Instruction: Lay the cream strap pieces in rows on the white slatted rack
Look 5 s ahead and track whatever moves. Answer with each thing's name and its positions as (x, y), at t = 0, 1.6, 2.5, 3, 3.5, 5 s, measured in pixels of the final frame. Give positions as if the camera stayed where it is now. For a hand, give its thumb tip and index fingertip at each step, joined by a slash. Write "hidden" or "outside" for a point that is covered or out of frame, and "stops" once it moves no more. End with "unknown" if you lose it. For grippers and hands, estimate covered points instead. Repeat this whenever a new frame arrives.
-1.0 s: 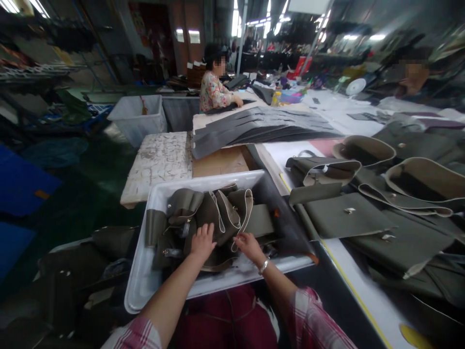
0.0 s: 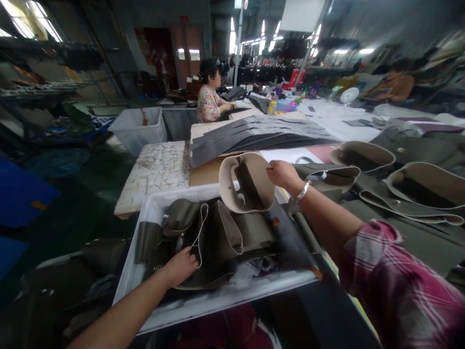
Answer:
olive bag shell with cream lining: (246, 183) hidden (245, 251) stops
olive bag shell with cream lining: (193, 244) (207, 249) (203, 258) stops
olive bag shell with cream lining: (180, 215) (180, 215) (179, 217) (182, 228) (183, 234) (175, 218)
olive bag shell with cream lining: (147, 242) (147, 242) (147, 242) (147, 242) (140, 264) (163, 259)
left hand: (192, 268)/(193, 268) (216, 278)/(220, 273) (177, 239)/(179, 238) unknown

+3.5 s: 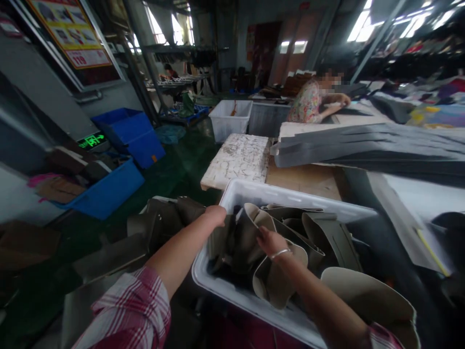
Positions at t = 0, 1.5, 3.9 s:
olive bag shell with cream lining: (253, 230) (250, 209) (250, 209)
olive bag shell with cream lining: (220, 238) (235, 243) (280, 255)
left hand: (222, 227)/(219, 219) (229, 259)/(231, 256) (240, 286)/(234, 274)
right hand: (258, 238)/(258, 232) (232, 249)/(241, 242) (297, 244)/(299, 242)

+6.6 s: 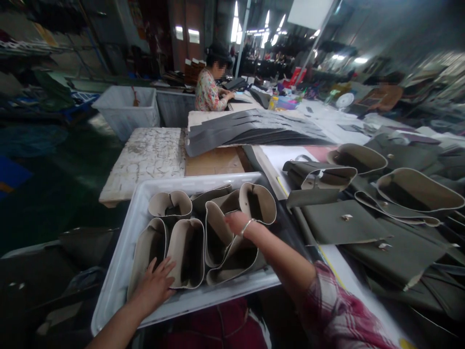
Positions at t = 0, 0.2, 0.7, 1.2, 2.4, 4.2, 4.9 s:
olive bag shell with cream lining: (236, 264) (236, 264) (236, 264) (236, 264) (246, 262) (241, 262) (243, 259)
olive bag shell with cream lining: hidden hidden (235, 236) (253, 238) (247, 228) stops
left hand: (172, 288)/(174, 283) (181, 291)/(182, 275) (206, 311)/(203, 287) (219, 300)/(217, 273) (217, 296)/(212, 268) (216, 286)/(208, 267) (216, 284)/(206, 264)

